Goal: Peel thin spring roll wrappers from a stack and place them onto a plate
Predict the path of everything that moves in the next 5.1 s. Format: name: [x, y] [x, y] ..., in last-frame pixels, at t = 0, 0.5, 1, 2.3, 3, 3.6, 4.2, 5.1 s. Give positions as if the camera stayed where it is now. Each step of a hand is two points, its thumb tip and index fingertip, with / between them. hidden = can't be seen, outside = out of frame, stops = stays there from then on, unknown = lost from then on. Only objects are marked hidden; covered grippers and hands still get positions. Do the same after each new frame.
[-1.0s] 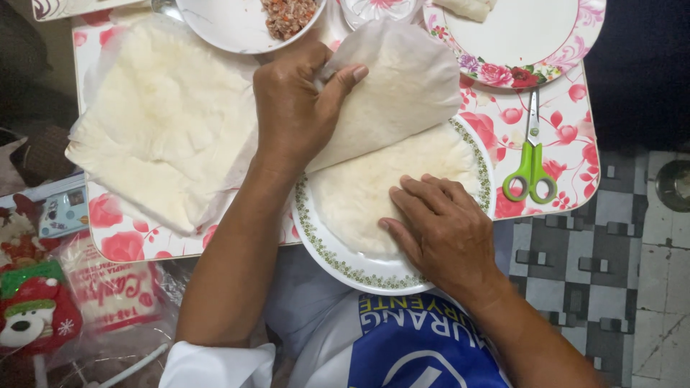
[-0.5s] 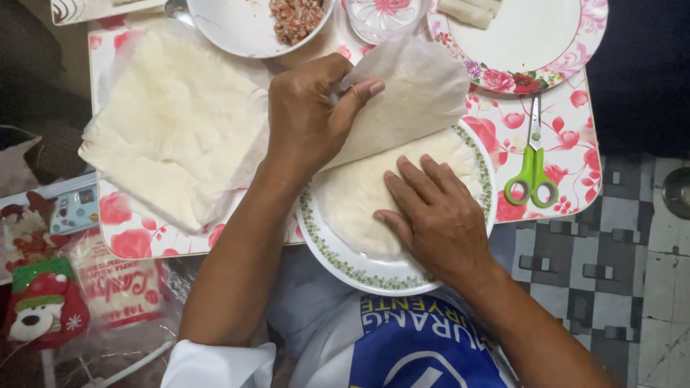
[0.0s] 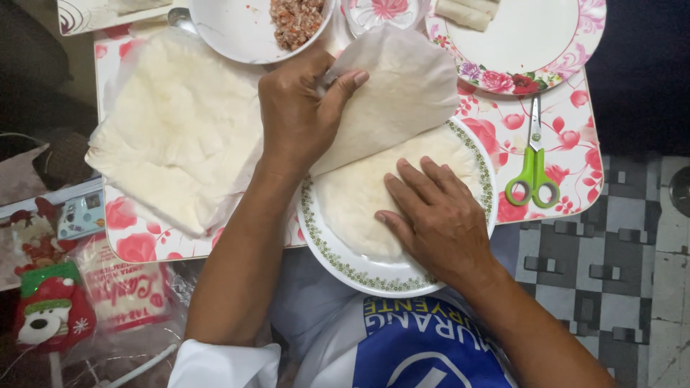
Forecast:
thin round spring roll wrapper: [388, 95] [381, 87] [376, 83] [365, 72] [358, 66] [360, 81] [431, 199] [435, 199]
left hand: [361, 69]/[319, 97] [353, 61]/[324, 82] [342, 56]/[301, 86] [326, 41]/[279, 78] [311, 27]/[281, 64] [352, 104]/[330, 114] [436, 262]/[440, 223] [461, 283]/[451, 278]
right hand: [379, 212]/[389, 180] [379, 211]/[389, 180] [379, 211]/[390, 180] [378, 214]/[389, 182] [379, 215]/[388, 183] [382, 216]/[389, 184] [448, 258]/[454, 257] [480, 265]/[471, 237]

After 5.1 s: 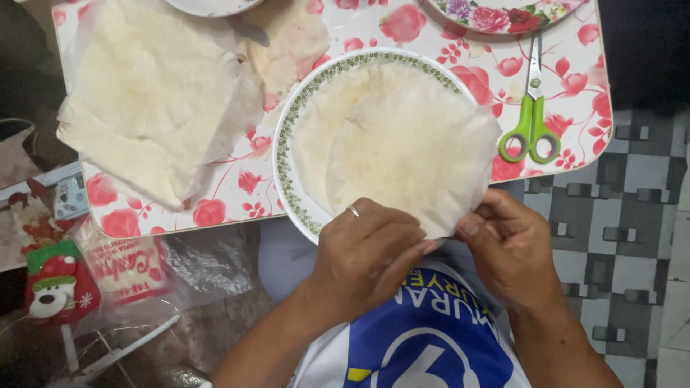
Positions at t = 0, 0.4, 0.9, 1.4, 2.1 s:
thin round spring roll wrapper: [412, 154] [411, 154] [402, 158] [400, 150] [399, 148]
left hand: [434, 243]/[424, 237] [431, 246]/[423, 247] [424, 241]/[423, 219] [420, 237]/[419, 210] [422, 240]/[415, 206]
right hand: [463, 224]/[457, 195] [463, 216]/[458, 197] [436, 236]/[441, 194] [425, 247]/[435, 196] [429, 238]/[436, 193]

